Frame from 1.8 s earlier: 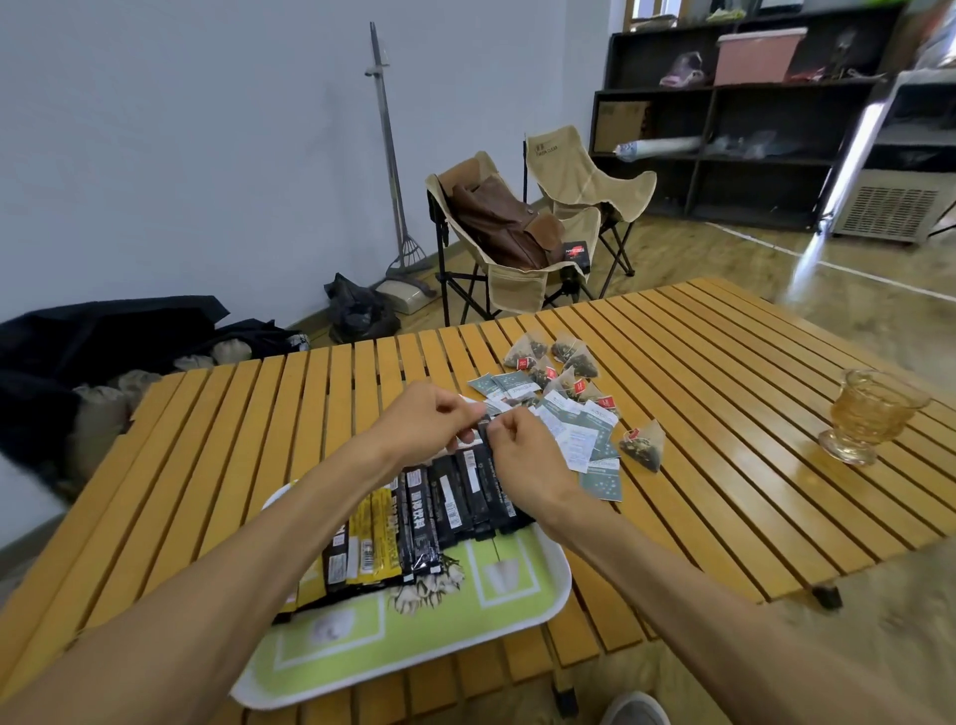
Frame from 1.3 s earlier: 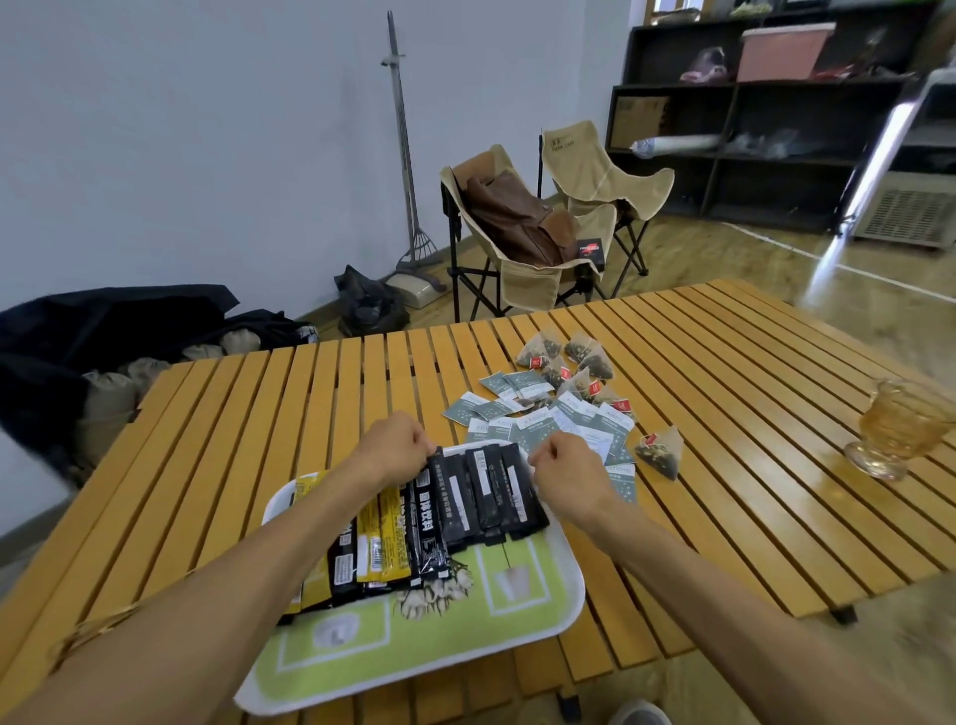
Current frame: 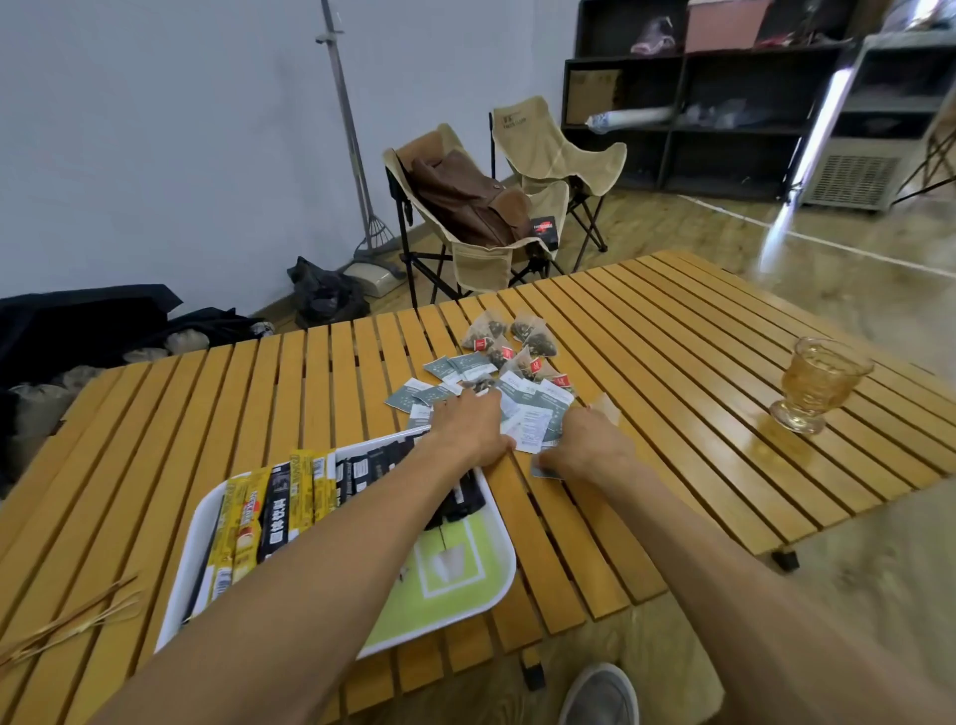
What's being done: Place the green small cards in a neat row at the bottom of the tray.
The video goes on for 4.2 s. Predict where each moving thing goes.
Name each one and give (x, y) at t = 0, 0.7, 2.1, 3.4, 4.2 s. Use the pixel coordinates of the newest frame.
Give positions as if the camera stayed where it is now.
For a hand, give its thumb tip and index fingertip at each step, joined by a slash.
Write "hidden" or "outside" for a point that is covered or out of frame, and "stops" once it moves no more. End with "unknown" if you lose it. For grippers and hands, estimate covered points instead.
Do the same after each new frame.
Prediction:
stack of green-and-white cards: (529, 429) (536, 424) (554, 443) (379, 507) (373, 540)
green-and-white card: hidden hidden hidden (206, 650) (252, 630)
left hand: (514, 438)/(495, 403) (498, 422)/(518, 419) (539, 468)/(555, 418) (191, 635)/(189, 589) (276, 615)/(274, 580)
right hand: (536, 461)/(555, 432) (541, 418)/(558, 423) (546, 428)/(549, 425) (359, 485)/(362, 463) (355, 521)/(356, 500)

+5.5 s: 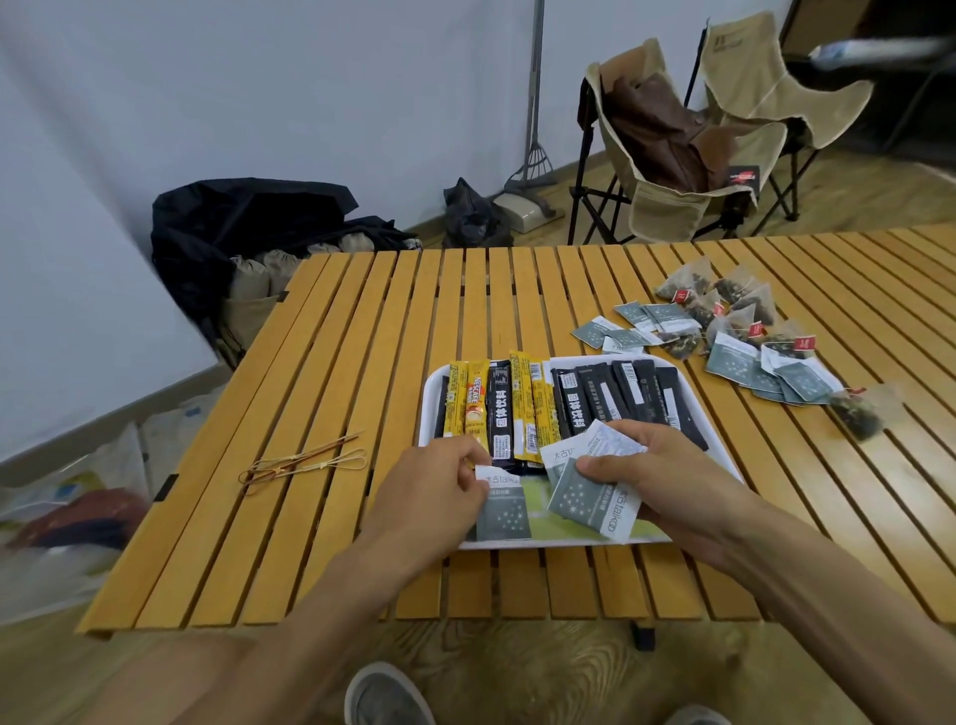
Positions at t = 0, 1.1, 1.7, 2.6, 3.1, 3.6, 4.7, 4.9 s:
stack of green-and-white cards: (595, 478) (607, 474) (600, 484) (615, 479) (630, 466) (634, 466) (642, 434) (654, 433)
green-and-white card: (500, 505) (482, 521) stops
green-and-white card: hidden (516, 495) (527, 507) stops
green-and-white card: hidden hidden hidden (540, 461) (551, 469) (568, 485) (573, 512) (573, 512)
green-and-white card: hidden hidden hidden hidden hidden hidden (589, 432) (569, 434)
left hand: (487, 476)/(492, 460) (499, 454)/(499, 464) (536, 493)/(531, 472) (503, 424)/(515, 438) (509, 420)/(536, 436) (543, 457)/(552, 456) (544, 414)/(551, 425) (548, 427)/(545, 430)
right hand: (574, 460)/(569, 442) (588, 452)/(588, 429) (578, 464)/(580, 441) (596, 455)/(590, 434) (614, 445)/(608, 425) (618, 446)/(609, 427) (621, 441)/(607, 436) (633, 437)/(624, 429)

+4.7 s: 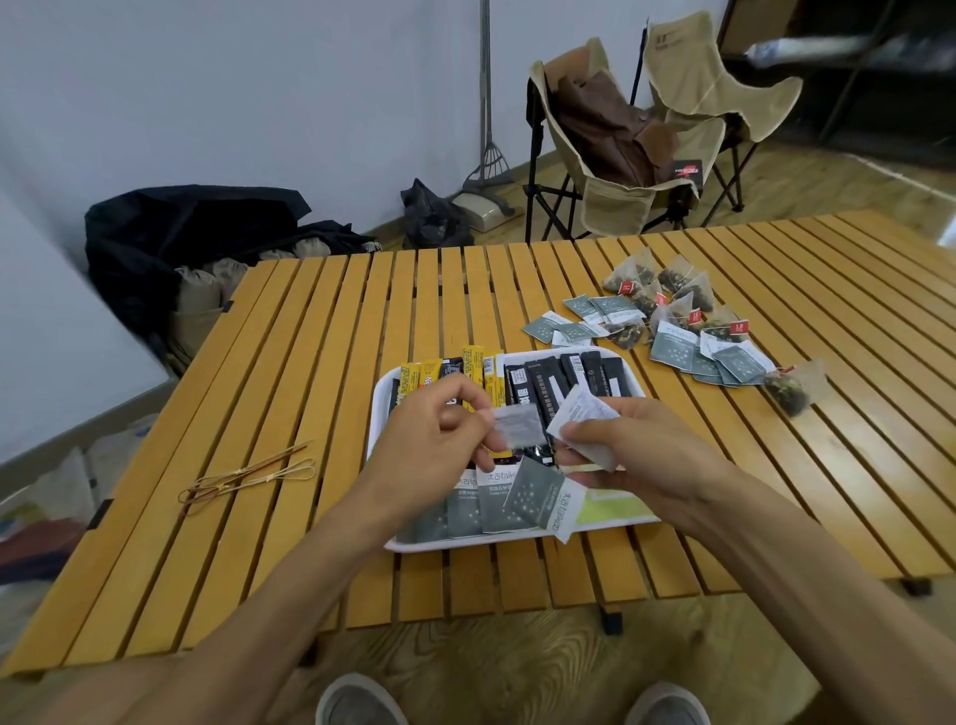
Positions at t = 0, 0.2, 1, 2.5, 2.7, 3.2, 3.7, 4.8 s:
green-and-white card: (517, 426) (499, 428) (501, 447) (530, 499) (513, 506) stops
green-and-white card: (544, 498) (550, 496) (550, 485) (573, 441) (561, 468) (544, 431) (539, 494) (546, 504)
green-and-white card: hidden hidden hidden (622, 431) (600, 437) (615, 404) (570, 450) (558, 432)
left hand: (486, 410)/(492, 421) (491, 423)/(487, 427) (472, 454)/(492, 436) (536, 468)/(542, 438) (549, 438)/(549, 418) (507, 435)/(513, 442) (513, 503)/(503, 463) (477, 453)/(483, 427)
right hand: (564, 432)/(552, 428) (575, 428)/(567, 420) (552, 502)/(562, 459) (586, 433)/(583, 451) (570, 461)/(573, 473) (564, 425)/(571, 412) (546, 474)/(553, 451) (549, 442)/(551, 441)

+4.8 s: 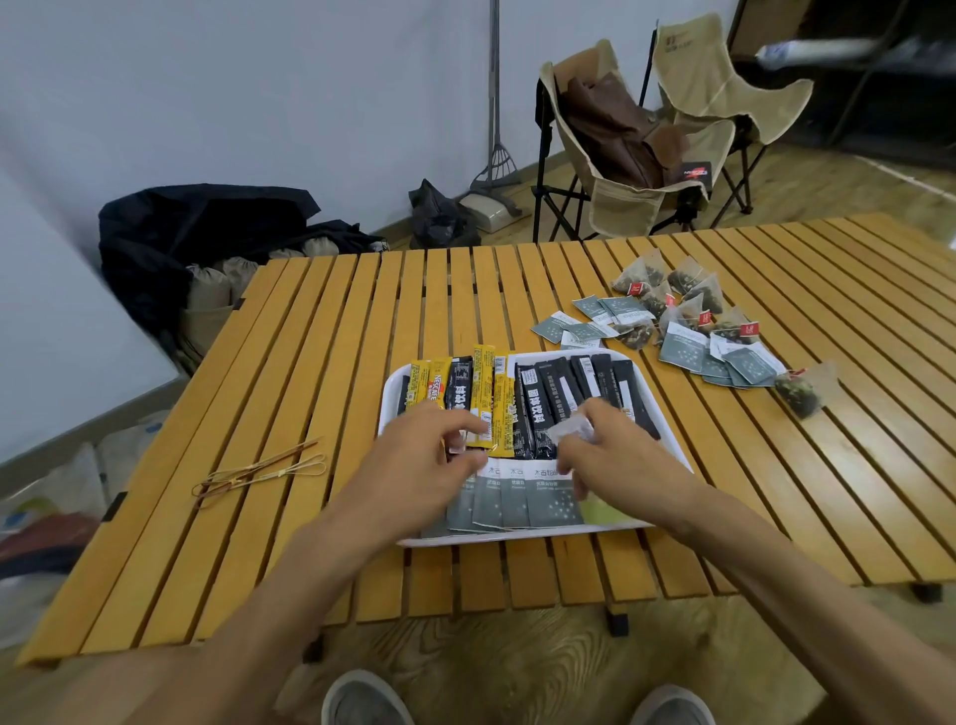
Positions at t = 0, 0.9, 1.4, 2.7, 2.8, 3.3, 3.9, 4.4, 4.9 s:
green-and-white card: (569, 431) (421, 432) (408, 473) (407, 504) (411, 505) (420, 479) (420, 479) (420, 479) hidden
green-and-white card: (684, 347) (684, 347) (684, 347) (684, 347) (684, 347) (686, 345) (678, 342) (505, 395) (449, 491)
left hand: (487, 451)/(493, 425) (409, 423)/(424, 432) (393, 461)/(388, 448) (401, 498)/(387, 496) (410, 480)/(396, 484) (577, 533)/(563, 496) (583, 488)/(576, 492) (489, 378)/(494, 363) (437, 461)/(442, 456)
right hand: (559, 441)/(561, 440) (460, 422)/(446, 432) (468, 462)/(447, 450) (453, 436)/(423, 443) (457, 440)/(428, 446) (704, 361)/(691, 359) (699, 353)/(692, 366) (534, 413)/(517, 400) (462, 481)/(472, 465)

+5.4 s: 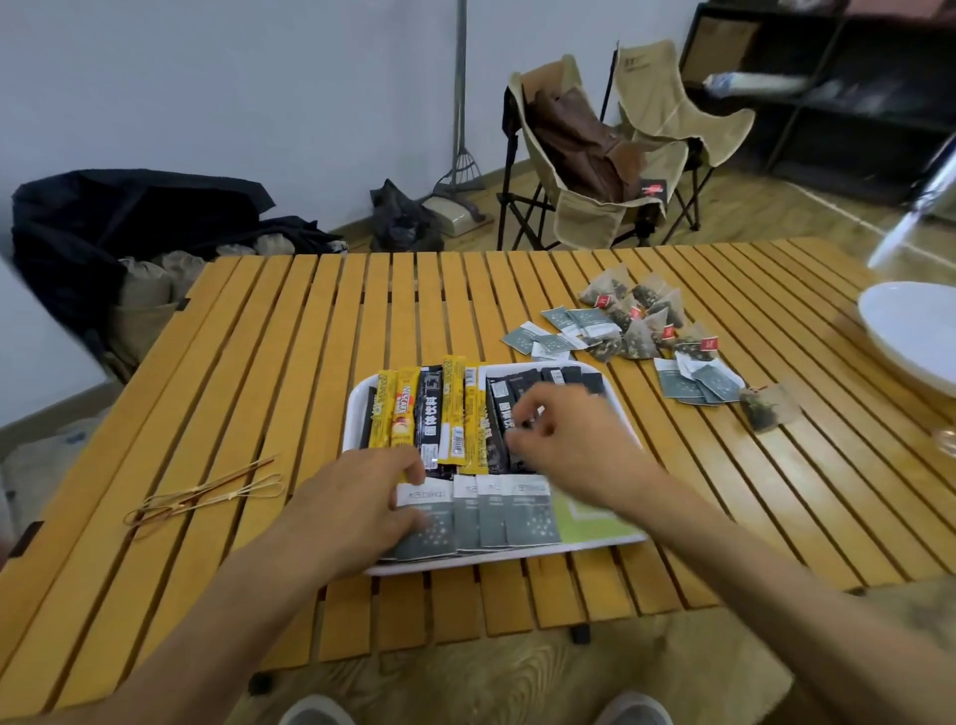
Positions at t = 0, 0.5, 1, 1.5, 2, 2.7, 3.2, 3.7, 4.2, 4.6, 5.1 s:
fan of green-and-white cards: (698, 380) (677, 368) (665, 375) (663, 399) (661, 397) (548, 431) (527, 449) (566, 435) (530, 465) (528, 464) (545, 464)
green-and-white card: hidden hidden hidden hidden hidden hidden (477, 446) (451, 508) (452, 523) (453, 539) (453, 539)
green-and-white card: hidden hidden hidden hidden hidden hidden hidden (526, 451) (497, 488) (479, 494) (485, 521)
left hand: (437, 507)/(428, 475) (442, 512)/(426, 474) (441, 480)/(432, 452) (446, 473)/(440, 451) (451, 482)/(446, 461) (485, 429)/(497, 443) (457, 428)/(464, 448) (433, 476)/(430, 459) (433, 497)/(431, 470) (465, 463)/(460, 458) (456, 490)/(468, 458)
right hand: (511, 431)/(511, 429) (666, 384)/(696, 381) (656, 375)/(685, 390) (659, 405)/(689, 395) (652, 411)/(673, 371) (531, 444)/(516, 417) (514, 450)/(510, 429) (545, 435)/(549, 417) (516, 466)/(514, 450) (505, 469)/(499, 455) (522, 465)/(517, 450)

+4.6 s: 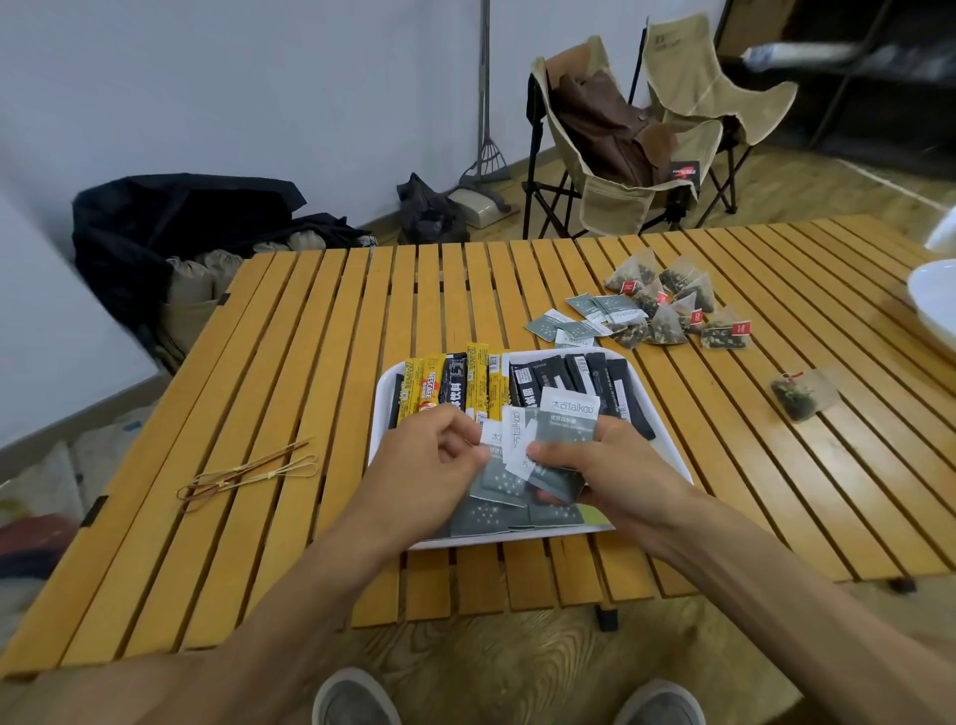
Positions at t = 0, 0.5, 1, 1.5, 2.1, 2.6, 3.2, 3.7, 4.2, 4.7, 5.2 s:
fan of green-and-white cards: (548, 444) (564, 445) (586, 447) (580, 451) hidden hidden hidden hidden hidden hidden hidden
green-and-white card: (497, 466) (499, 495) (481, 494) stops
green-and-white card: hidden (529, 447) (512, 419) (526, 497) (518, 499) stops
green-and-white card: hidden hidden hidden (563, 468) (547, 496) stops
green-and-white card: hidden hidden hidden (602, 417) (578, 432) (582, 423) (456, 458) (417, 448) (409, 497) (417, 500) (428, 521)
left hand: (488, 444)/(483, 440) (480, 471)/(491, 441) (485, 396)/(491, 410) (534, 453)/(531, 448) (543, 498)/(552, 457) (531, 474)/(544, 446) (441, 433)/(458, 413) (401, 415)/(409, 406) (426, 461)/(436, 455) (442, 468)/(436, 444) (486, 405)/(492, 404)
right hand: (527, 451)/(522, 437) (545, 448)/(539, 434) (574, 445)/(560, 428) (575, 452)/(563, 441) (574, 461)/(569, 469) (593, 425)/(588, 425) (477, 438)/(475, 440) (458, 463)/(465, 459) (525, 431)/(515, 421) (571, 418)/(560, 410) (571, 327)/(575, 316)

